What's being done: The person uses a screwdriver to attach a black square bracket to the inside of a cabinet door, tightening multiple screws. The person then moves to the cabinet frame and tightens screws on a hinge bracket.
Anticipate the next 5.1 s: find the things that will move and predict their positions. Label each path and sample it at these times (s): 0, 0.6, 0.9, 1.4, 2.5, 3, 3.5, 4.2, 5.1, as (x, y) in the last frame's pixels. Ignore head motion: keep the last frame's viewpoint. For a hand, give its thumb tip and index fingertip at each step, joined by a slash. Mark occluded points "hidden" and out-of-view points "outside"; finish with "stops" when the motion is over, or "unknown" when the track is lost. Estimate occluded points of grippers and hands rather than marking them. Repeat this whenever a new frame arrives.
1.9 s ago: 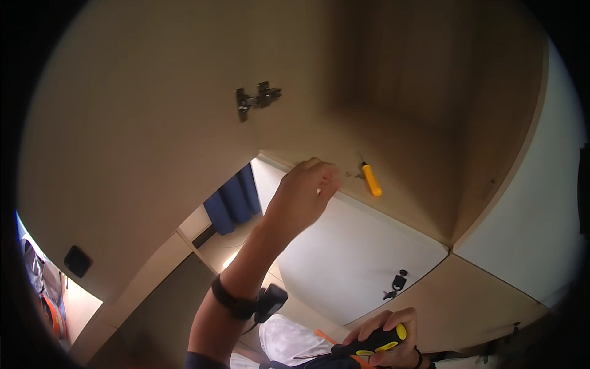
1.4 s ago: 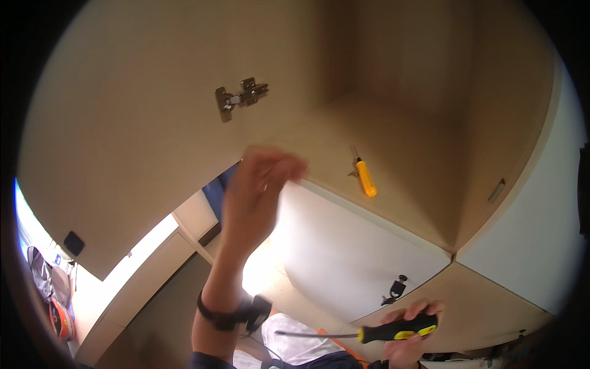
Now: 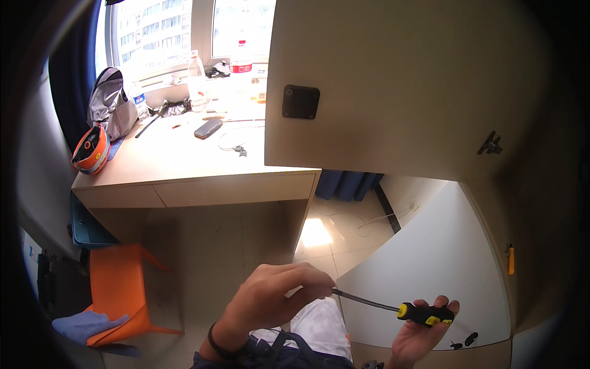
black and yellow screwdriver: (406, 312) (402, 307) (395, 239) (382, 219) (362, 214) (362, 211) (364, 209) (366, 212) (409, 309)
beige cabinet door: (392, 83) (392, 83) (392, 83) (392, 83) (392, 83) (402, 78) (401, 78) (398, 83) (398, 94)
black square bracket: (301, 102) (301, 102) (301, 102) (301, 102) (301, 102) (303, 103) (303, 104) (302, 104) (332, 168)
small metal screw: hidden hidden (323, 139) (316, 120) (308, 117) (310, 118) (309, 115) (312, 118) (343, 188)
left hand: (327, 293)/(329, 284) (316, 270)/(317, 270) (307, 139)/(337, 143) (309, 128)/(332, 126) (303, 123)/(327, 122) (312, 128)/(281, 76) (303, 123)/(303, 86) (308, 123)/(284, 73) (332, 187)/(319, 151)
right hand: (445, 319)/(451, 300) (416, 326)/(435, 294) (383, 291)/(435, 276) (369, 271)/(420, 260) (352, 273)/(377, 280) (352, 272)/(382, 279) (355, 275)/(393, 274) (352, 280)/(398, 274) (387, 353)/(428, 364)

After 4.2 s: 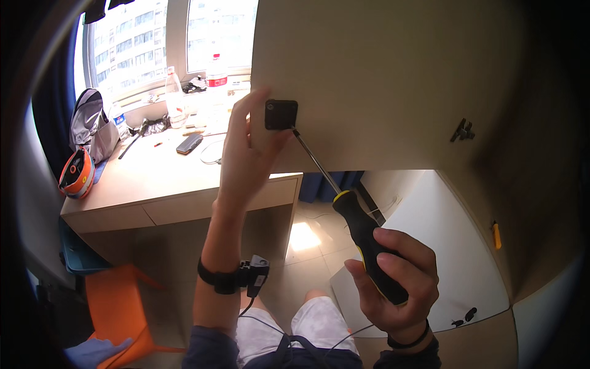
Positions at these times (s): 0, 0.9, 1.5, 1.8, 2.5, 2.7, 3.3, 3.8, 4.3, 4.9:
black and yellow screwdriver: (348, 204) (401, 287) (439, 313) (441, 320) (440, 312) (447, 312) (464, 310) (459, 313) (434, 318) (436, 315)
beige cabinet door: (369, 83) (380, 96) (445, 119) (450, 118) (442, 129) (438, 133) (443, 133) (435, 127) (430, 136) (429, 135)
black square bracket: (281, 114) (314, 170) (363, 227) (359, 231) (373, 240) (373, 241) (392, 249) (380, 239) (368, 228) (362, 222)
small metal screw: (292, 127) (325, 186) (355, 228) (366, 237) (360, 237) (359, 236) hidden hidden hidden hidden
left hand: (288, 131)/(263, 87) (315, 186)/(300, 156) (359, 240)/(326, 198) (355, 244)/(318, 205) (366, 255)/(330, 214) (369, 256)/(332, 215) (394, 244)/(366, 202) (380, 234)/(353, 193) (369, 226)/(340, 191) (363, 219)/(334, 182)
right hand: (344, 266)/(382, 252) (389, 332)/(429, 335) outside/(482, 331) outside/(492, 337) (428, 343)/(477, 330) (436, 348)/(481, 338) (473, 327)/(504, 346) (460, 361)/(494, 349) outside/(489, 336) outside/(473, 328)

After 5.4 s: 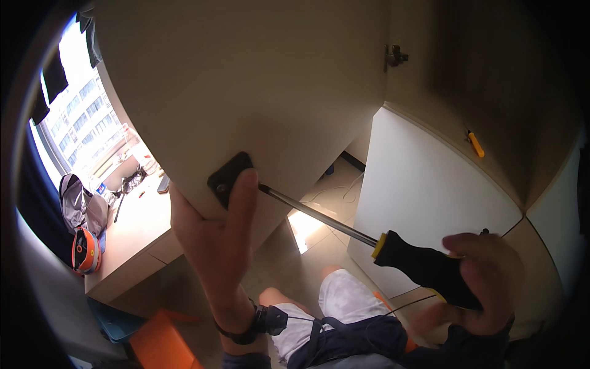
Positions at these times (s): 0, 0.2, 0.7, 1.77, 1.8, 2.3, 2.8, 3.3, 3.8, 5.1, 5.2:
black and yellow screwdriver: (388, 250) (381, 255) (375, 258) (378, 242) (377, 242) (391, 226) (383, 235) (387, 240) (396, 248) (402, 239) (397, 237)
beige cabinet door: (249, 78) (243, 79) hidden (239, 78) (239, 79) (241, 78) (245, 78) (246, 80) (246, 77) (263, 78) (260, 78)
black square bracket: (228, 178) (222, 178) hidden (215, 174) (214, 173) (220, 173) (223, 170) (222, 174) (225, 174) (238, 166) (235, 166)
right hand: (406, 325)/(457, 262) (404, 358)/(466, 279) (427, 327)/(460, 272) (418, 314)/(469, 253) (418, 311)/(469, 252) (412, 303)/(471, 225) (428, 313)/(493, 247) (429, 305)/(481, 237) (439, 285)/(462, 245) (432, 306)/(444, 247) (440, 297)/(455, 238)

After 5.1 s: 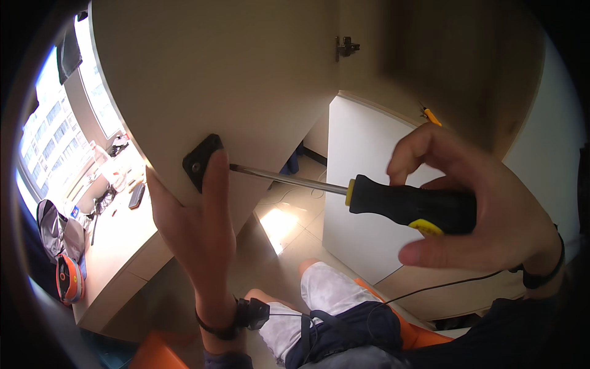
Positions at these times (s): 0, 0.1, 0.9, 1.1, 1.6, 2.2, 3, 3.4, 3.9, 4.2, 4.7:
black and yellow screwdriver: (360, 195) (356, 195) (348, 198) (347, 205) (343, 204) (363, 185) (364, 195) (357, 206) (324, 258) (321, 261) (314, 259)
beige cabinet door: (219, 78) (217, 79) (207, 78) (203, 80) (201, 82) (221, 57) stops
black square bracket: (200, 161) (197, 161) (184, 158) (181, 163) (175, 162) (156, 126) stops
small metal screw: (195, 167) (195, 167) (195, 167) (195, 167) (195, 167) (164, 144) (142, 127) (190, 186) (258, 249) (251, 256) (247, 260)
left hand: (220, 150)/(189, 144) (216, 149)/(188, 146) (206, 146)/(175, 141) (202, 151)/(173, 146) (200, 147)/(166, 143) (174, 171)/(166, 161) (145, 131)/(138, 127) (151, 145)/(144, 141) (253, 256)/(251, 249) (246, 259)/(246, 254) (240, 261)/(238, 257)
right hand: (409, 257)/(406, 197) (415, 250)/(415, 186) (378, 238)/(406, 199) (389, 215)/(402, 225) (388, 202)/(392, 238) (388, 181)/(369, 205) (377, 194)/(369, 208) (369, 209)/(358, 219) (336, 258)/(328, 262) (332, 261)/(325, 262) (324, 258)/(324, 253)

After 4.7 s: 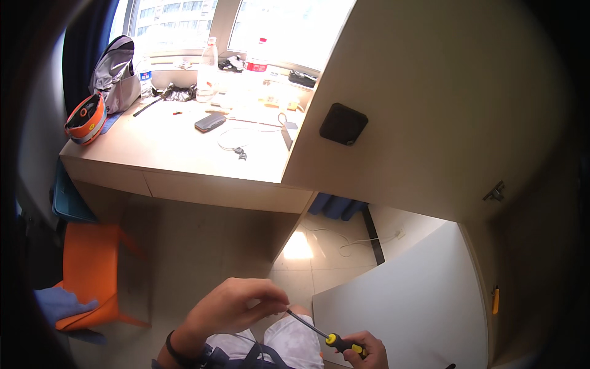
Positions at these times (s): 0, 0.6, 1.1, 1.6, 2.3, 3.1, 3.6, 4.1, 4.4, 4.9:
black and yellow screwdriver: (334, 341) (361, 328) (434, 264) (428, 244) (443, 225) (451, 220) (471, 323) (508, 339) (513, 356) (504, 361)
beige cabinet door: (419, 111) (419, 111) (419, 111) (419, 111) (419, 111) (442, 101) (451, 126) (485, 179) (498, 189) (490, 170)
black square bracket: (344, 125) (344, 125) (344, 125) (344, 125) (344, 125) (340, 124) (372, 208) (438, 318) (450, 341) (433, 307)
small metal screw: (286, 308) (324, 247) (377, 141) (366, 130) (366, 123) (375, 121) (404, 212) (448, 274) (461, 299) (452, 291)
left hand: (281, 308)/(283, 303) (328, 280)/(329, 272) (360, 150)/(386, 151) (351, 140)/(375, 137) (349, 133)/(374, 128) (349, 135)/(339, 114) (374, 225)/(350, 192) (431, 323)/(413, 295) (442, 337)/(436, 317) (424, 312)/(409, 283)
right hand: (344, 349)/(344, 341) (367, 336)/(373, 322) (431, 328)/(462, 302) (418, 308)/(447, 294) (439, 298)/(471, 275) (452, 291)/(485, 267) (459, 358)/(499, 349) (503, 356)/(530, 345) unknown

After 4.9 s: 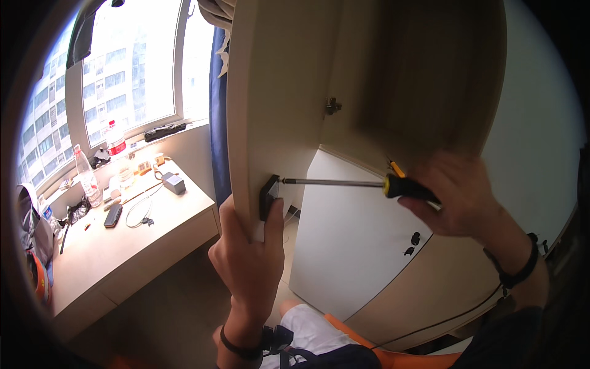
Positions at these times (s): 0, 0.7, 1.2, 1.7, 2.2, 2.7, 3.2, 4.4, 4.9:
black and yellow screwdriver: (391, 186) (385, 187) (391, 205) (394, 198) (397, 198) (394, 194) (394, 182) (382, 174) (381, 179)
beige cabinet door: (281, 101) (271, 96) (274, 99) (272, 102) (279, 106) (277, 107) (275, 109) (260, 122) (255, 123)
left hand: (278, 205)/(247, 195) (274, 208)/(239, 194) (278, 211)/(244, 197) (275, 210)/(237, 193) (282, 210)/(243, 194) (279, 208)/(240, 192) (279, 209)/(240, 192) (270, 206)/(229, 190) (269, 206)/(228, 190)
right hand: (403, 197)/(417, 180) (399, 199)/(406, 177) (411, 232)/(418, 195) (410, 214)/(430, 183) (413, 220)/(427, 186) (413, 219)/(427, 182) (412, 194)/(424, 172) (392, 189)/(406, 162) (395, 195)/(410, 163)

